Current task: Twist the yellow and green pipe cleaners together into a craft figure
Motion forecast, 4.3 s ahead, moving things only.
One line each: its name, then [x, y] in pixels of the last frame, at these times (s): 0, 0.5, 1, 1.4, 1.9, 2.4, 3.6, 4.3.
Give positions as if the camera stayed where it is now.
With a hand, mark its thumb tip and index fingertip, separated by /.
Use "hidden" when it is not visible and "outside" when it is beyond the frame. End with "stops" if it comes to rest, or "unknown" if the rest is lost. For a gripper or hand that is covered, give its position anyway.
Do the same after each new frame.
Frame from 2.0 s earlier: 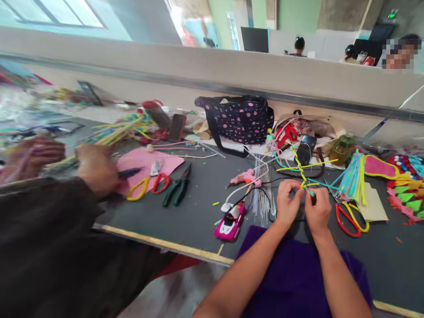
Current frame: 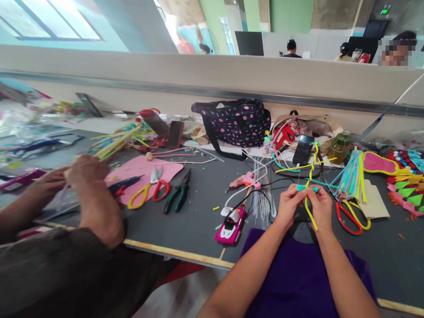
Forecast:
yellow and green pipe cleaner figure: [309, 181] [301, 179] [304, 180] [307, 183] [316, 189] stops
left hand: [306, 192]/[308, 195] [300, 188]/[300, 190] [300, 188]/[301, 189] [303, 191]/[303, 186] [307, 198]/[306, 194] [305, 195]/[302, 197] [301, 200]/[306, 200] [301, 199]/[307, 199]
right hand: [308, 189]/[310, 188] [299, 193]/[310, 184] [304, 196]/[305, 185] [313, 192]/[311, 190] [326, 190]/[324, 187] [320, 194]/[317, 193] stops

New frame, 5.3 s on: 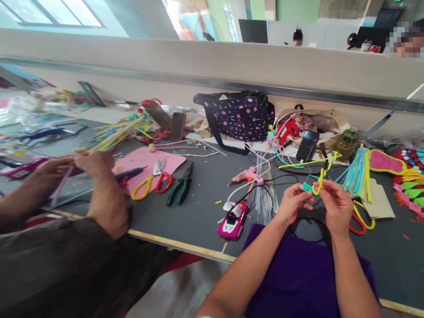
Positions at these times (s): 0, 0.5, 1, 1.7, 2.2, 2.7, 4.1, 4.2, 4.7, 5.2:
yellow and green pipe cleaner figure: [320, 182] [320, 185] [319, 188] [318, 193] [316, 196] [315, 197] [315, 199] [315, 199] [312, 200] [312, 194]
right hand: [321, 192]/[323, 182] [329, 190]/[325, 189] [326, 192]/[319, 189] [326, 195]/[316, 192] [326, 195]/[314, 192] [325, 196]/[314, 193] [318, 195]/[312, 197] [319, 195]/[313, 194] [313, 196]/[311, 199] [317, 191]/[312, 190]

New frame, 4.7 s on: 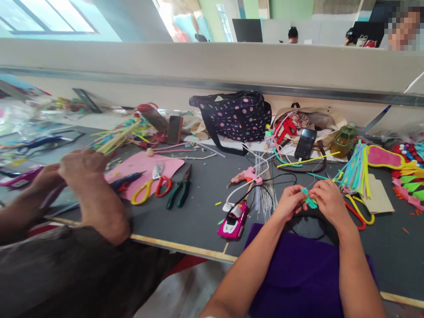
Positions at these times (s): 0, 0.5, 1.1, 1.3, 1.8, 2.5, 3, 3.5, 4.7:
yellow and green pipe cleaner figure: [311, 198] [311, 192] [302, 175] [301, 176] [287, 175] [300, 178] [303, 187] [305, 190] [308, 181]
left hand: [311, 195]/[307, 195] [312, 193]/[308, 192] [303, 186]/[297, 187] [303, 184]/[296, 189] [288, 176]/[282, 181] [298, 182]/[295, 181] [308, 192]/[303, 191] [309, 197]/[305, 194] [304, 189]/[304, 186]
right hand: [312, 194]/[310, 198] [316, 189]/[311, 189] [304, 190]/[306, 191] [304, 190]/[304, 194] [302, 199]/[301, 204] [322, 184]/[319, 187] [311, 192]/[306, 187] [310, 193]/[309, 193] [316, 185]/[315, 184]

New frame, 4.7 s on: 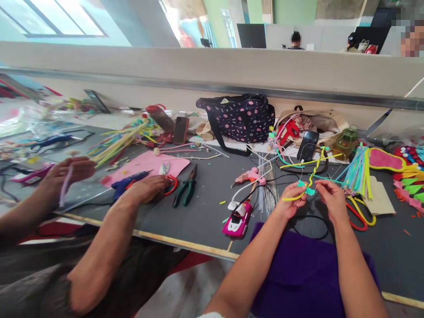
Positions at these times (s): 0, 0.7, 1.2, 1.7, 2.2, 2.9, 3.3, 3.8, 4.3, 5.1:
yellow and green pipe cleaner figure: [311, 181] [316, 183] [303, 177] [300, 178] [296, 177] [300, 176] [298, 176] [310, 178] [301, 176] [296, 175]
left hand: [307, 188]/[307, 186] [312, 192]/[308, 191] [302, 183]/[300, 183] [300, 183]/[297, 183] [297, 181]/[294, 181] [300, 182]/[296, 184] [300, 183]/[294, 184] [307, 188]/[301, 183] [301, 184]/[294, 183] [297, 182]/[293, 182]
right hand: [318, 185]/[317, 184] [318, 186]/[316, 186] [304, 192]/[304, 201] [296, 201]/[300, 208] [297, 201]/[301, 207] [298, 200]/[302, 207] [300, 201]/[302, 207] [299, 198]/[299, 201] [298, 202]/[299, 206] [297, 202]/[298, 209]

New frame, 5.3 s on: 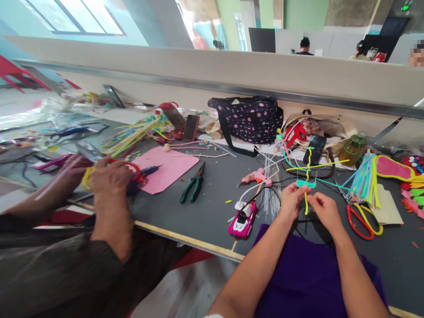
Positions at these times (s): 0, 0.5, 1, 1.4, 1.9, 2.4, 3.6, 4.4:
yellow and green pipe cleaner figure: [307, 178] [320, 185] [324, 186] [326, 185] [323, 185] [323, 188] [334, 207] [323, 190]
left hand: [308, 186]/[305, 186] [325, 201]/[320, 195] [324, 201]/[322, 203] [325, 201]/[325, 203] [324, 198]/[324, 200] [325, 198]/[321, 199] [329, 215]/[326, 216] [324, 200]/[321, 201]
right hand: [308, 198]/[312, 207] [323, 189]/[321, 192] [327, 188]/[325, 190] [330, 186]/[328, 188] [327, 187]/[326, 189] [330, 186]/[329, 183] [366, 186]/[361, 185] [369, 186]/[375, 180]

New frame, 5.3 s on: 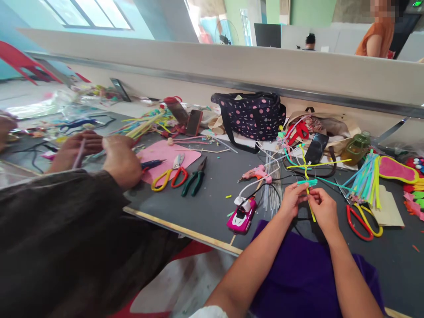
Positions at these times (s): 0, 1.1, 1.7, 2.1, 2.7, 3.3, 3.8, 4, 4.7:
right hand: [310, 196]/[309, 195] [312, 195]/[308, 194] [307, 196]/[304, 195] [310, 195]/[309, 197] [301, 200]/[298, 202] [314, 197]/[315, 207] [315, 199]/[315, 206] [312, 198]/[311, 205] [313, 194]/[310, 196]

